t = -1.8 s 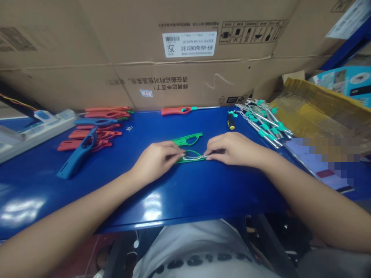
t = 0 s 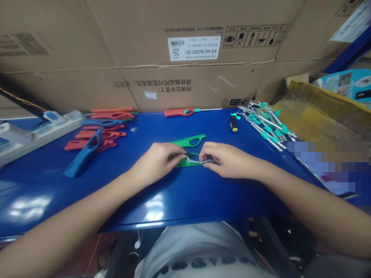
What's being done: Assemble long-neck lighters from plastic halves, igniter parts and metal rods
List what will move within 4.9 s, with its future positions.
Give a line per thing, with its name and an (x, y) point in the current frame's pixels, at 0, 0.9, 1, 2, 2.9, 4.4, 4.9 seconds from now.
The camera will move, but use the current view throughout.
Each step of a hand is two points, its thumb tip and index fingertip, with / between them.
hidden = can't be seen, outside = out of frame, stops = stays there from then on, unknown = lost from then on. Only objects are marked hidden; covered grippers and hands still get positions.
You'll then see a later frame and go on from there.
left hand: (186, 157)/(187, 157) (185, 156)/(187, 157) (185, 157)/(187, 157) (183, 158)/(186, 158) (179, 162)/(182, 164) (187, 169)/(195, 164) (186, 170)/(199, 167)
right hand: (207, 165)/(202, 163) (201, 166)/(202, 163) (200, 167)/(202, 163) (204, 172)/(202, 171) (205, 163)/(194, 159) (205, 167)/(205, 168) (207, 162)/(205, 160)

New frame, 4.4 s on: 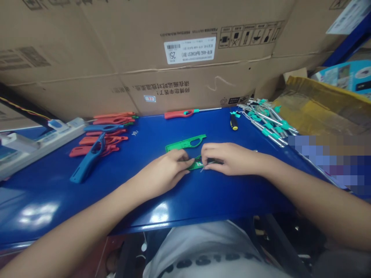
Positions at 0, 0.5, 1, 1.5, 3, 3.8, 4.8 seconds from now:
metal lighter rod with teal collar and wires: (212, 161) (209, 164) (210, 163) (211, 164) (232, 156) stops
left hand: (189, 170)/(197, 164) (188, 170)/(201, 167) (188, 171)/(200, 169) (185, 172)/(200, 171) (189, 170)/(199, 166) (192, 164)/(198, 162) (196, 167)/(202, 164)
right hand: (207, 167)/(207, 168) (208, 161)/(206, 160) (212, 162)/(208, 165) (213, 163)/(208, 167) (258, 117)/(255, 113) (259, 114)/(258, 117) (227, 128)/(231, 127)

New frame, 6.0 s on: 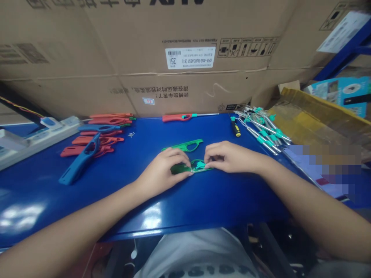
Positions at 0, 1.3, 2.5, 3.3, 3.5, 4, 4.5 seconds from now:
metal lighter rod with teal collar and wires: (217, 163) hidden (209, 164) (211, 163) (211, 163) (212, 164) (230, 161)
small teal plastic trigger: (201, 164) (195, 166) (193, 168) (193, 166) (193, 166) (196, 166) (196, 166)
left hand: (192, 173)/(191, 168) (191, 175)/(191, 163) (192, 166)/(192, 166) (192, 165)/(194, 159) (192, 165)/(194, 159) (184, 165)/(189, 163) (183, 165)/(187, 162)
right hand: (208, 165)/(209, 167) (204, 168)/(205, 173) (209, 165)/(212, 167) (209, 167)/(207, 168) (208, 168)/(206, 169) (207, 168)/(206, 169) (214, 147)/(208, 145)

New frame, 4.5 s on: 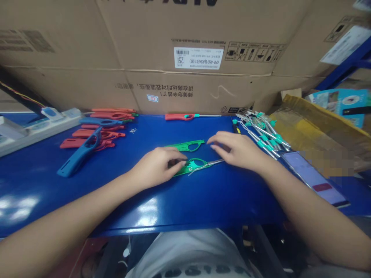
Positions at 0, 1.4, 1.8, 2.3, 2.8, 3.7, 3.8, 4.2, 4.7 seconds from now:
small igniter part with thin wire: hidden hidden (242, 113) (227, 111) (193, 161) (194, 157) (194, 156) (191, 156) (189, 154)
left hand: (184, 164)/(188, 161) (185, 172)/(196, 164) (186, 173)/(197, 164) (188, 171)/(197, 155) (195, 168)/(195, 175) (193, 159)/(191, 166) (195, 160)/(192, 162) (192, 161)/(188, 160) (192, 158)/(187, 158)
right hand: (216, 147)/(209, 145) (249, 123)/(244, 119) (241, 115)/(240, 116) (226, 112)/(227, 112) (195, 164)/(191, 160) (204, 168)/(203, 169) (203, 166)/(204, 165) (195, 166)/(200, 162) (193, 160)/(195, 162)

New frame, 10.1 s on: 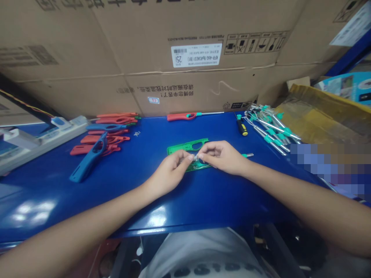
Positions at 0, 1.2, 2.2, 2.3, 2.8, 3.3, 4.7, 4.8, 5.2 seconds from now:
metal lighter rod with teal collar and wires: (243, 156) (243, 156) (243, 156) (243, 156) (243, 156) (222, 160) (216, 162) stops
small igniter part with thin wire: (195, 158) (189, 165) (186, 167) (186, 168) (185, 168) (187, 167) (191, 167) stops
left hand: (194, 155)/(192, 164) (190, 167)/(186, 164) (182, 171)/(182, 170) (180, 172)/(182, 170) (180, 172)/(181, 173) (184, 171)/(182, 166) (193, 172)/(199, 167) (193, 171)/(199, 167) (192, 169)/(200, 167)
right hand: (195, 158)/(199, 159) (198, 150)/(198, 155) (197, 153)/(197, 157) (198, 154)/(197, 158) (205, 178)/(188, 172) (214, 161)/(209, 160) (207, 163)/(209, 165) stops

